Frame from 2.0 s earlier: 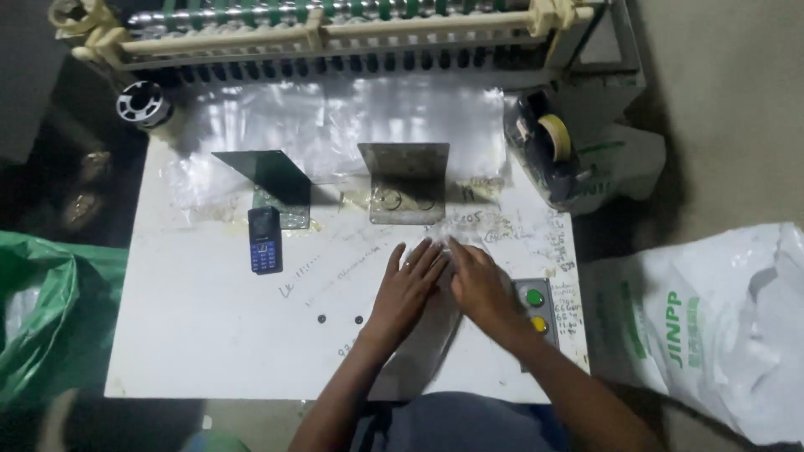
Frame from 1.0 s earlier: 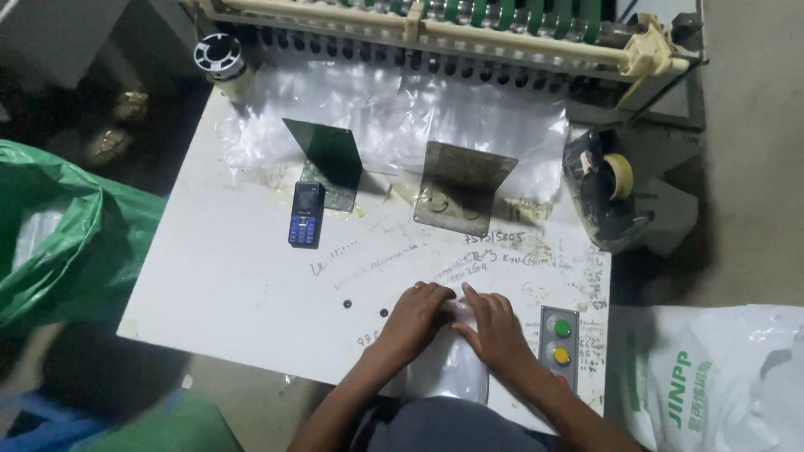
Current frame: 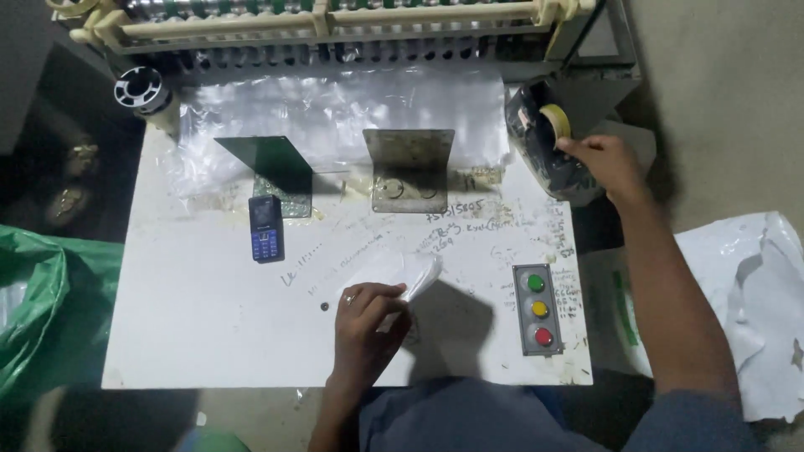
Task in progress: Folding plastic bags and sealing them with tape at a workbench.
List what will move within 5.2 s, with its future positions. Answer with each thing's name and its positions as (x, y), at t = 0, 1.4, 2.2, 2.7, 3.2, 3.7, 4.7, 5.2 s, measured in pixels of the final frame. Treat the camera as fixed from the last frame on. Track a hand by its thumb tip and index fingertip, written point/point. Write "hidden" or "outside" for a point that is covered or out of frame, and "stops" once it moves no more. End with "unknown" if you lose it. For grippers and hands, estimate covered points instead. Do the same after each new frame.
folded packet of clear plastic bags: (392, 279) (458, 308) outside (732, 331) hidden hidden hidden hidden
stack of clear plastic bags: (427, 116) (427, 116) (427, 116) (427, 116) (427, 116) (427, 120) (532, 148) (431, 360)
stack of clear plastic bags: (264, 126) (264, 126) (264, 126) (264, 126) (264, 126) (253, 135) (348, 277) (326, 258)
left hand: (407, 308)/(401, 311) (443, 286)/(428, 267) (460, 278)/(455, 267) (398, 271)/(392, 262) (363, 272)/(366, 268) (168, 155)/(207, 180) (290, 265)/(293, 239) (400, 373)/(385, 323)
right hand: (560, 141)/(567, 158) (456, 291)/(465, 299) outside (689, 281)/(698, 277) (410, 315)/(405, 306) (498, 134)/(506, 144) (525, 164)/(549, 121) (480, 376)/(472, 389)

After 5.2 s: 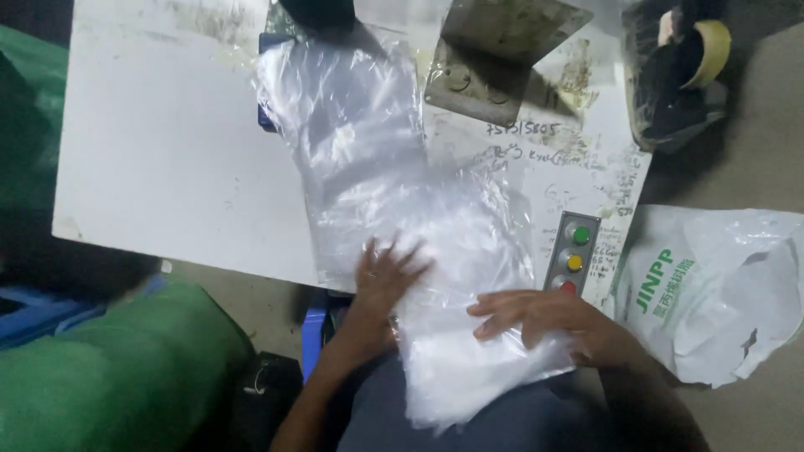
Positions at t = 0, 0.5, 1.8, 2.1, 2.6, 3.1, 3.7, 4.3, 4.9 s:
stack of clear plastic bags: (471, 301) (469, 294) (560, 216) (559, 223) (554, 230) (495, 251) (469, 262) (473, 231) (543, 225)
stack of clear plastic bags: (352, 144) (352, 144) (352, 144) (352, 144) (352, 144) (352, 144) (352, 144) (352, 144) (373, 158)
single clear plastic bag: hidden hidden hidden (386, 179) (395, 179) (408, 177) (442, 208) (484, 237) (543, 225)
left hand: (433, 307)/(435, 254) (434, 343)/(415, 259) (402, 241)/(379, 225) (420, 239)/(388, 212) (410, 209)/(403, 213) (430, 203)/(407, 198) (459, 228)/(453, 238) (583, 334)/(575, 321) (380, 160)/(364, 182)
right hand: (580, 367)/(535, 359) (499, 296)/(460, 304) (535, 239)/(545, 215) (535, 240)/(547, 215) (533, 240)/(546, 215) (495, 264)/(500, 248) (483, 268)/(469, 252) (480, 306)/(476, 306) (420, 242)/(441, 190)

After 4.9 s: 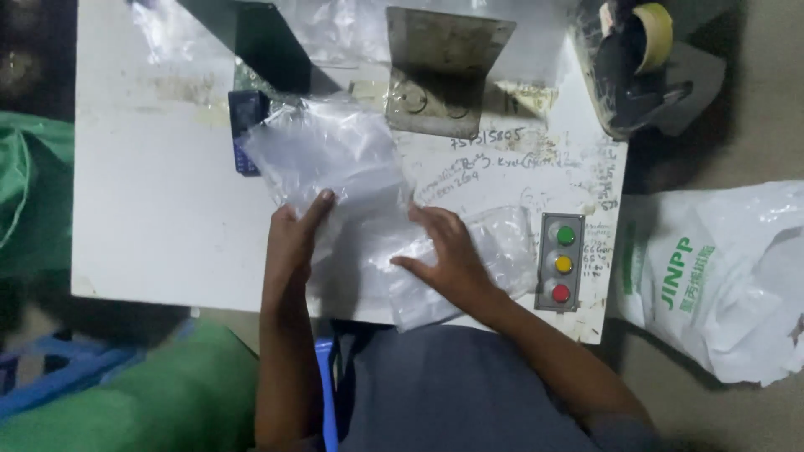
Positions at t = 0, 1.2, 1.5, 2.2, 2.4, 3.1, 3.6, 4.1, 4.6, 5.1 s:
stack of clear plastic bags: (471, 264) (471, 264) (471, 264) (432, 263) (438, 288) hidden hidden hidden hidden hidden
stack of clear plastic bags: (339, 188) (448, 291) (456, 252) (512, 210) (426, 256) (428, 262) (475, 269) (490, 307) (463, 215) (440, 243)
single clear plastic bag: (471, 264) (471, 264) (471, 264) (432, 263) (438, 288) hidden hidden hidden hidden hidden
single clear plastic bag: hidden hidden hidden hidden hidden hidden hidden outside (329, 172) (290, 222)
left hand: (340, 190)/(332, 213) (419, 311)/(413, 301) (424, 271)/(426, 252) (425, 291)/(420, 280) (435, 268)/(425, 233) (432, 270)/(377, 212) (340, 98)/(361, 84) outside (314, 234)/(324, 223) (232, 257)/(235, 261)
right hand: (394, 264)/(409, 210) (534, 336)/(479, 304) (452, 282)/(463, 237) (522, 257)/(539, 224) (434, 287)/(433, 253) (432, 271)/(454, 252) (511, 386)/(493, 283) outside/(510, 365) (476, 290)/(462, 253) (452, 255)/(440, 231)

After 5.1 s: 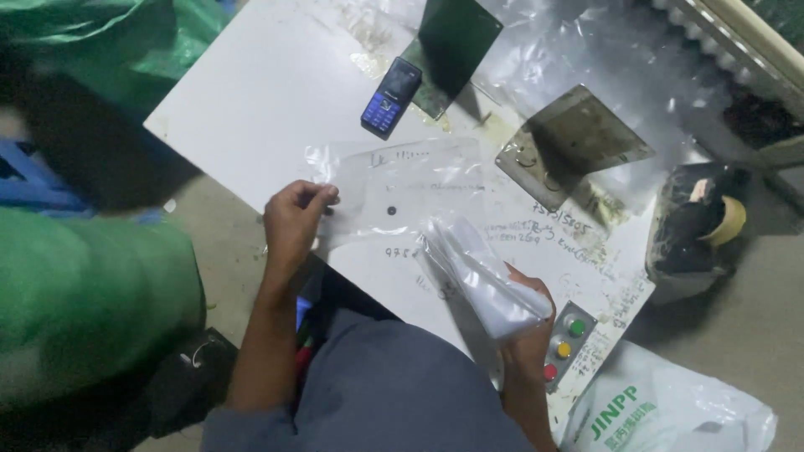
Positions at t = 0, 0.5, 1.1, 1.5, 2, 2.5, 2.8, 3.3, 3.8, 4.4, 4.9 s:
stack of clear plastic bags: (487, 279) (496, 283) (538, 288) (532, 277) (534, 269) (520, 293) (521, 297) (510, 306) (507, 321) (574, 268) (573, 280)
single clear plastic bag: (396, 191) (423, 248) (481, 231) (487, 239) (505, 266) (488, 286) (490, 290) (480, 298) (476, 313) (526, 254) (526, 265)
left hand: (334, 189)/(331, 193) (466, 258)/(459, 259) (509, 284)/(510, 276) (539, 315)/(540, 308) (566, 370)/(560, 362) (510, 263)/(540, 239) (492, 267)/(493, 258) (475, 257)/(477, 254) (477, 270)/(482, 243) (499, 285)/(497, 281) (513, 296)/(507, 302)
right hand: (496, 293)/(488, 269) (545, 281)/(533, 255) (490, 318)/(509, 299) (475, 322)/(490, 310) (519, 295)/(510, 286) (528, 265)/(562, 239) (493, 297)/(524, 269) (470, 323)/(481, 299) (507, 285)/(512, 271) (775, 273)/(770, 286) (703, 306)/(693, 313)

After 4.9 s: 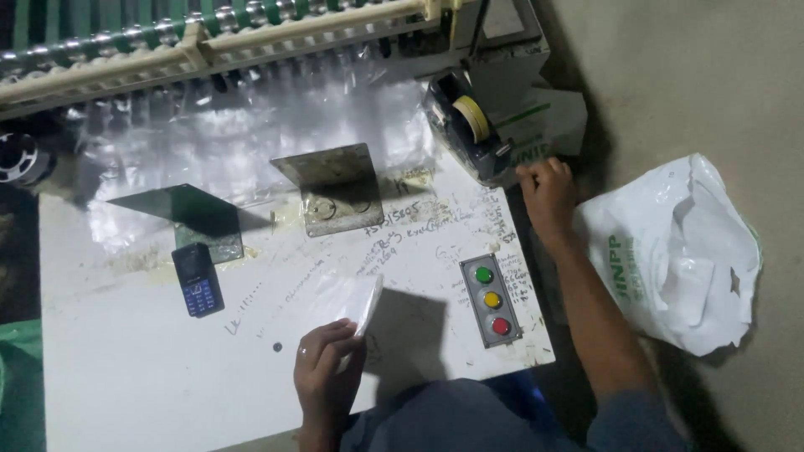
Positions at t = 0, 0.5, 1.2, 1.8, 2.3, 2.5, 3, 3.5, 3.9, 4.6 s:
stack of clear plastic bags: (345, 305) (371, 292) (401, 320) (733, 247) (678, 224) (678, 241) stops
single clear plastic bag: (345, 305) (370, 293) (403, 321) (732, 248) (677, 225) hidden hidden hidden hidden hidden
stack of clear plastic bags: hidden (341, 121) (341, 121) (341, 121) (341, 121) (341, 121) (341, 121) (341, 121) (341, 121) (315, 119)
left hand: (362, 334)/(356, 346) (399, 314)/(399, 314) (380, 314)/(366, 298) (367, 292)/(364, 287) (368, 290)/(364, 289) (370, 289)/(370, 293) (370, 296)/(369, 292) (368, 291)/(368, 289) (192, 263)/(208, 249) (100, 166)/(138, 189)
right hand: (523, 169)/(527, 178) (417, 302)/(421, 316) (404, 311)/(416, 282) (725, 262)/(735, 278) (648, 233)/(659, 219) (653, 230)/(661, 218) (478, 347)/(489, 320) (483, 347)/(497, 322) (454, 238)/(464, 216) (360, 122)/(373, 121)

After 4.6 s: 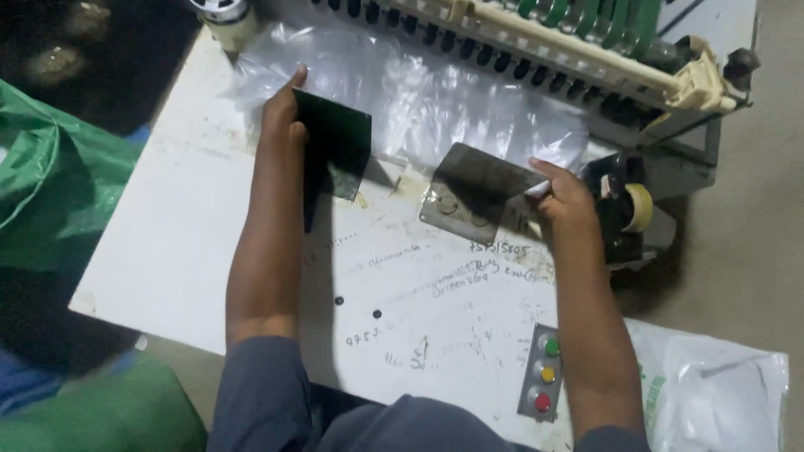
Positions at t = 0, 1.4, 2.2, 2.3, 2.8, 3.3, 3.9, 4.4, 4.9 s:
stack of clear plastic bags: (490, 132) (444, 415) (515, 356) (463, 354) (521, 360) (518, 359) (499, 367) (496, 363) (504, 365)
stack of clear plastic bags: (320, 82) (359, 266) stops
left hand: (306, 63)/(305, 96) (415, 447)/outside (479, 420)/(439, 349) (456, 362)/(460, 372) (390, 328)/(376, 322) (382, 325)/(367, 324) (379, 329)/(389, 328) (398, 313)/(377, 294) (411, 283)/(399, 281)
right hand: (528, 159)/(540, 165) (496, 391)/(498, 348) (485, 388)/(491, 361) (469, 399)/(472, 360) (494, 369)/(506, 345) (499, 372)/(510, 344) (480, 387)/(498, 359) (478, 387)/(501, 354) (486, 384)/(503, 364)

